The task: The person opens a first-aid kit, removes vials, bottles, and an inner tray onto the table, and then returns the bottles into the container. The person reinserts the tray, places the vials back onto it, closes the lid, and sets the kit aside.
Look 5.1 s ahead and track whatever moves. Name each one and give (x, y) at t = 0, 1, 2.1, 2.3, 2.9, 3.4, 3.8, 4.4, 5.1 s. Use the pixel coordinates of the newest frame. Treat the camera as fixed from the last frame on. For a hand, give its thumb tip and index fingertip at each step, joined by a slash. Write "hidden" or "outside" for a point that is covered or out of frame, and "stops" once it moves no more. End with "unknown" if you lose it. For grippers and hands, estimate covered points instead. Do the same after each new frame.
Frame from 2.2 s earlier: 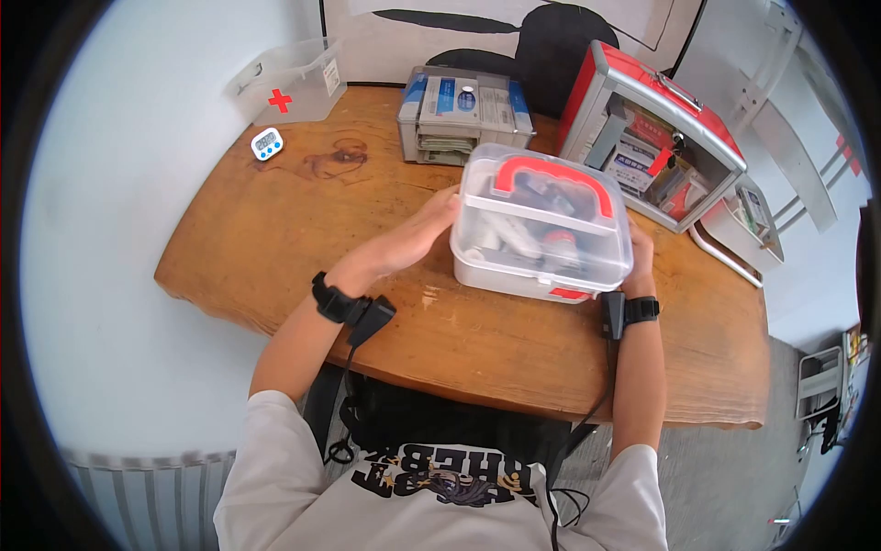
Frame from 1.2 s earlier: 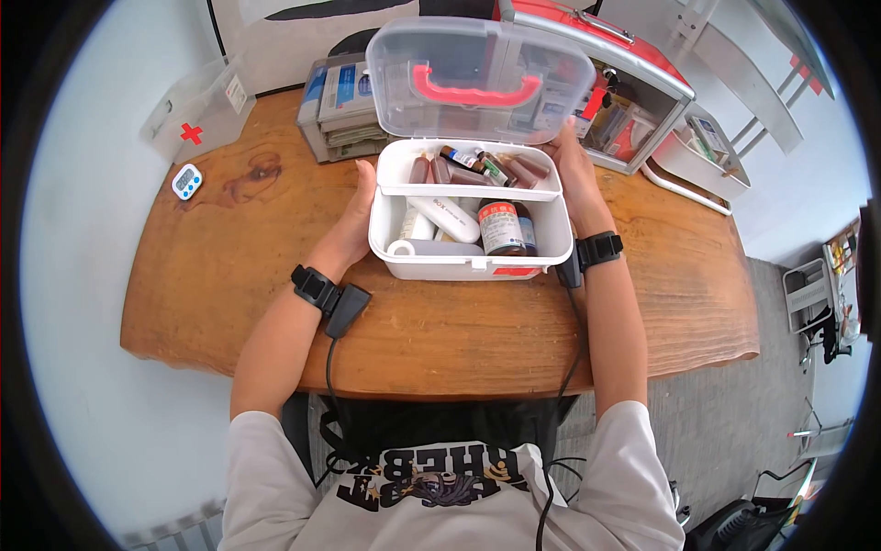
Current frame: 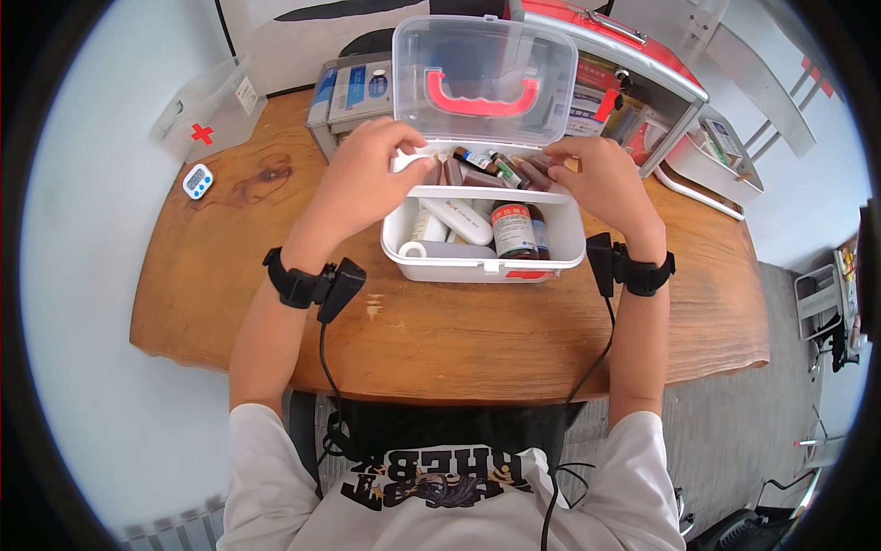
small reddish-brown vial: (432, 171) (326, 176) hidden hidden (332, 179) stops
small reddish-brown vial: (453, 171) (453, 171) (450, 166) (454, 164) (307, 147) (295, 190) stops
small reddish-brown vial: (482, 179) (482, 179) (482, 179) (482, 179) (482, 179) (482, 179) (482, 179) (482, 179) (378, 119)
small reddish-brown vial: (546, 167) (600, 181) stops
small reddish-brown vial: (533, 174) (533, 174) (570, 135) (630, 142) (614, 189) stops
tiny bottle with green label: (508, 171) (508, 171) (508, 171) (508, 171) (508, 171) (515, 171) (518, 136) (642, 196) hidden
left hand: (427, 156)/(417, 140) (330, 179)/(325, 170) (458, 173)/(435, 154) (452, 180)/(438, 160) (318, 155)/(314, 144) (306, 203)/(295, 187) (296, 190)/(281, 170) (451, 169)/(459, 148) (376, 136)/(383, 109)
right hand: (561, 170)/(552, 154) (591, 192)/(598, 185) (560, 152)/(557, 140) (616, 156)/(623, 146) (620, 188)/(633, 169) (526, 161)/(527, 141) (522, 161)/(517, 133) (632, 204)/(644, 191) (562, 158)/(554, 139)

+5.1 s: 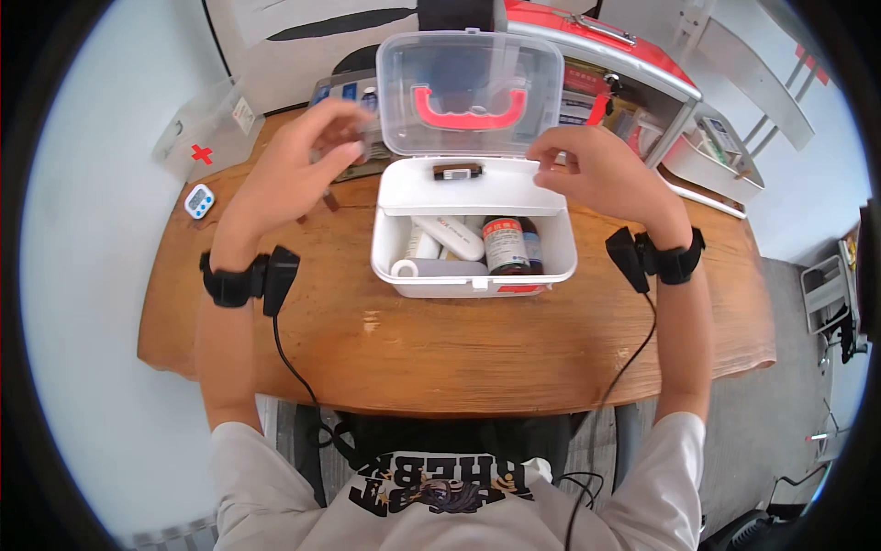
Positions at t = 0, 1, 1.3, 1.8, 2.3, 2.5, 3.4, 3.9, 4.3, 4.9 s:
white inner tray: (472, 186) (472, 186) (472, 186) (472, 186) (472, 186) (474, 183) (697, 201) (682, 241) (681, 228) (681, 228)
small reddish-brown vial: (361, 143) (273, 215) stops
tiny amber bottle with blue label: (457, 172) (526, 119) (670, 177) (656, 208) (651, 209) stops
white digital thermometer: (450, 236) (450, 236) (450, 236) (450, 236) (450, 236) (450, 236) (450, 236) (450, 232) (451, 236) (378, 162)
brown bottle with red label: (505, 245) (505, 245) (505, 245) (505, 245) (505, 245) (505, 245) (505, 245) (505, 245) (504, 242) (484, 211)
left hand: (361, 159)/(368, 131) (270, 227)/(259, 206) (250, 200)/(242, 188) (344, 205)/(340, 185) (401, 211)/(392, 206) (401, 206)/(393, 200) (389, 240)/(402, 207) (415, 220)/(435, 199) (407, 224)/(424, 212) (346, 201)/(355, 168)
right hand: (548, 170)/(541, 151) (538, 140)/(541, 117) (666, 176)/(670, 177) (649, 214)/(663, 203) (614, 197)/(619, 186) (555, 207)/(561, 177) (714, 250)/(718, 251) (690, 215)/(697, 209) (492, 231)/(512, 201) (479, 222)/(480, 179)

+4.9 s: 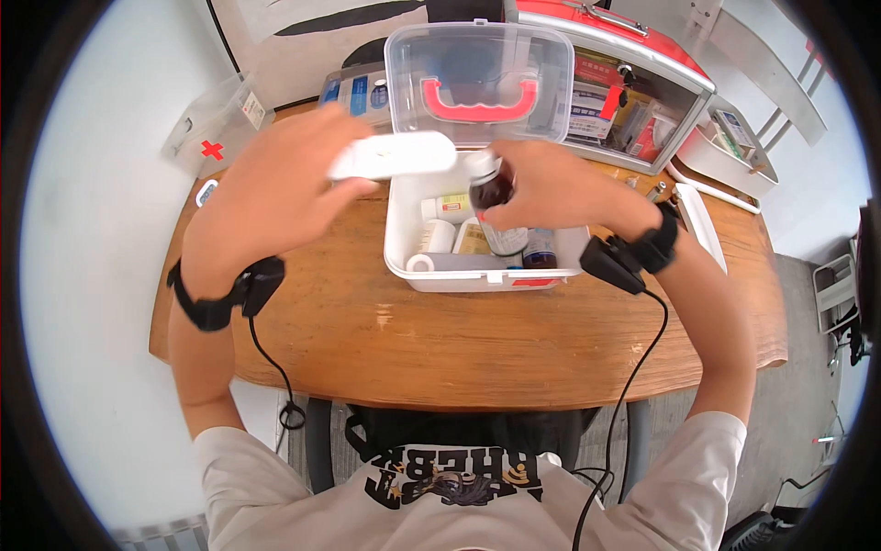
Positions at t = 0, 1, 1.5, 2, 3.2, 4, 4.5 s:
white digital thermometer: (390, 156) (267, 264) stops
brown bottle with red label: (497, 204) (678, 240) stops
brown bottle with blue label: (540, 247) (540, 247) (535, 241) (536, 249) (665, 229) hidden hidden
white pill bottle with pale label: (435, 237) (435, 237) hidden hidden (281, 224) (314, 249) (314, 249)
flat white bottle with gold label: (472, 237) (472, 237) (472, 237) (472, 237) (472, 237) (472, 237) (493, 245)
left hand: (357, 195)/(366, 162) (261, 264)/(241, 257) (443, 241)/(448, 218) (432, 247)/(416, 232) (262, 231)/(290, 201) (315, 221)/(301, 181) (435, 223)/(444, 204)
right hand: (492, 215)/(493, 172) (695, 223)/(727, 210) (536, 208)/(516, 199) (559, 223)/(554, 212) (680, 221)/(678, 204) (527, 221)/(496, 203) (536, 234)/(523, 221)

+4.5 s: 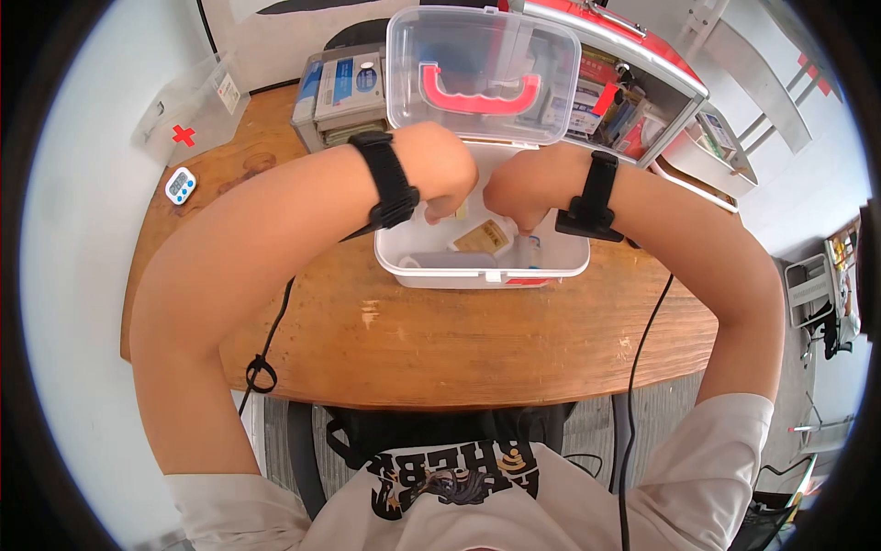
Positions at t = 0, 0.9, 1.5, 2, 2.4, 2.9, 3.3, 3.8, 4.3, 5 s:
white pill bottle with yellow label: (453, 209) (361, 143) (320, 233) (328, 234) stops
flat white bottle with gold label: (485, 238) (639, 175) (629, 221) (629, 230) stops
slim white spray bottle with blue label: (530, 249) (530, 249) (530, 249) (530, 249) (554, 243) (552, 182) (640, 184) (607, 222) (614, 223) (622, 181)
gray device with white ring tip: (449, 260) (449, 260) (449, 260) (449, 260) (484, 241) (483, 168) (240, 179) (243, 236) (313, 208) (313, 216)
left hand: (427, 214)/(435, 194) (335, 171)/(336, 133) (307, 242)/(309, 213) (460, 238)/(461, 210) (439, 266)/(443, 239) (443, 177)/(456, 148) (239, 196)/(229, 164) (252, 242)/(241, 220) (258, 237)/(254, 226) (267, 239)/(273, 220)
right hand: (528, 227)/(514, 214) (691, 171)/(683, 149) (648, 212)/(656, 199) (547, 214)/(524, 210) (559, 217)/(541, 218) (557, 176)/(552, 157) (653, 169)/(657, 158) (615, 213)/(622, 194) (623, 216)/(625, 201) (661, 182)/(665, 161)

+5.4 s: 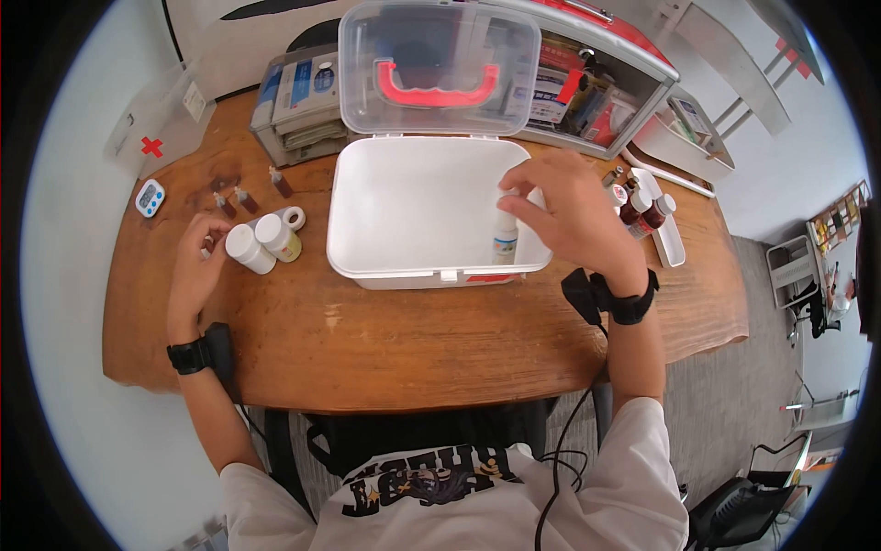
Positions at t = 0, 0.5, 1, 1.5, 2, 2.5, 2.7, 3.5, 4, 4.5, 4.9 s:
brown bottle with red label: (652, 216) (652, 216) (652, 216) (652, 216) (652, 216) (652, 216) (652, 216) (645, 220) (641, 218) (646, 202) (574, 181)
brown bottle with blue label: (633, 208) (633, 208) (633, 208) (633, 208) (621, 218) (575, 158) (486, 230) (454, 238) stops
flat white bottle with gold label: (615, 198) (596, 213) (604, 167) (498, 235) stops
slim white spray bottle with blue label: (505, 231) (425, 243) stops
gray device with white ring tip: (275, 219) (277, 218) (276, 218) (275, 217) (273, 217) (260, 216) (261, 215) (259, 191) (391, 227) (389, 236) (389, 236)
left hand: (227, 239)/(227, 231) (234, 256)/(238, 235) (242, 255)/(242, 220) (242, 255)/(243, 224) (242, 254)/(244, 224) (232, 247)/(234, 219) (235, 247)/(237, 218) (234, 232)/(221, 204) (393, 231)/(372, 215) (359, 255)/(362, 236) (240, 223)/(227, 189)
right hand: (512, 205)/(510, 187) (607, 192)/(610, 178) (620, 171)/(632, 155) (542, 186)/(539, 160) (631, 197)/(637, 180) (601, 157)/(620, 139) (501, 194)/(512, 168) (656, 204)/(663, 191) (654, 201)/(657, 186) (656, 191)/(667, 175) (607, 142)/(613, 126)

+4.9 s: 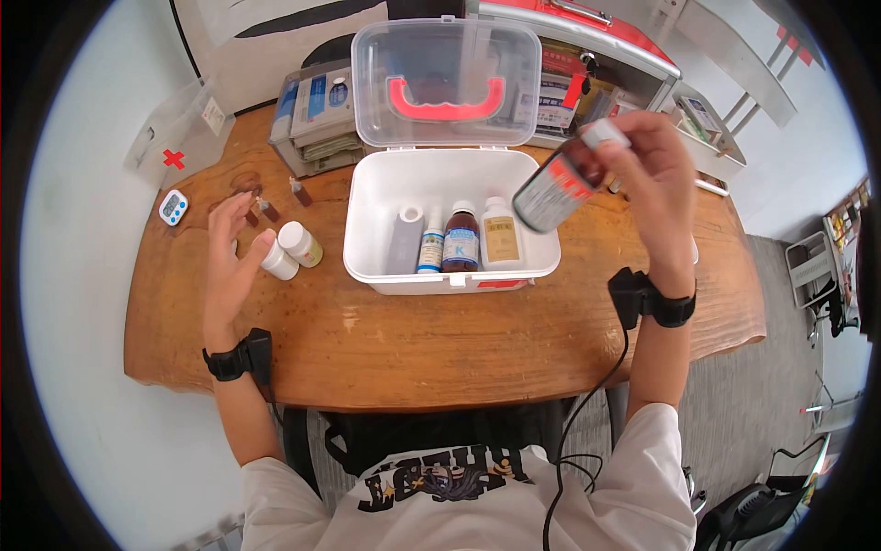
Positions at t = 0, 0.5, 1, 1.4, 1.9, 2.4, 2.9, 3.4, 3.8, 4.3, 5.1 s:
white digital thermometer: (221, 268) (221, 268) (221, 268) (221, 268) (221, 268) (224, 268) (226, 268) (227, 268) (234, 262) (351, 218) hidden
brown bottle with red label: (564, 182) (508, 231) stops
white pill bottle with pale label: (278, 259) (273, 255) (415, 184) (477, 240) stops
white pill bottle with yellow label: (300, 244) (300, 244) (300, 244) (300, 244) (300, 244) (331, 181) (438, 246) (438, 251) (433, 246) (426, 240) (426, 240)
left hand: (262, 230)/(250, 199) (288, 269)/(279, 219) (410, 190)/(399, 145) (445, 210)/(440, 175) (284, 266)/(280, 218) (317, 172)/(311, 144) (259, 214)/(253, 197) (240, 290)/(221, 261) (236, 285)/(227, 258) (348, 244)/(354, 194) (408, 228)/(384, 239)
right hand: (602, 143)/(608, 127) (514, 179)/(516, 165) (586, 171)/(587, 171) (583, 185)/(585, 180) (598, 175)/(599, 176) (587, 183)/(587, 181) (593, 182)/(596, 182) (486, 244)/(476, 216) (454, 229)/(426, 230) (514, 176)/(479, 168) (630, 190)/(629, 177)

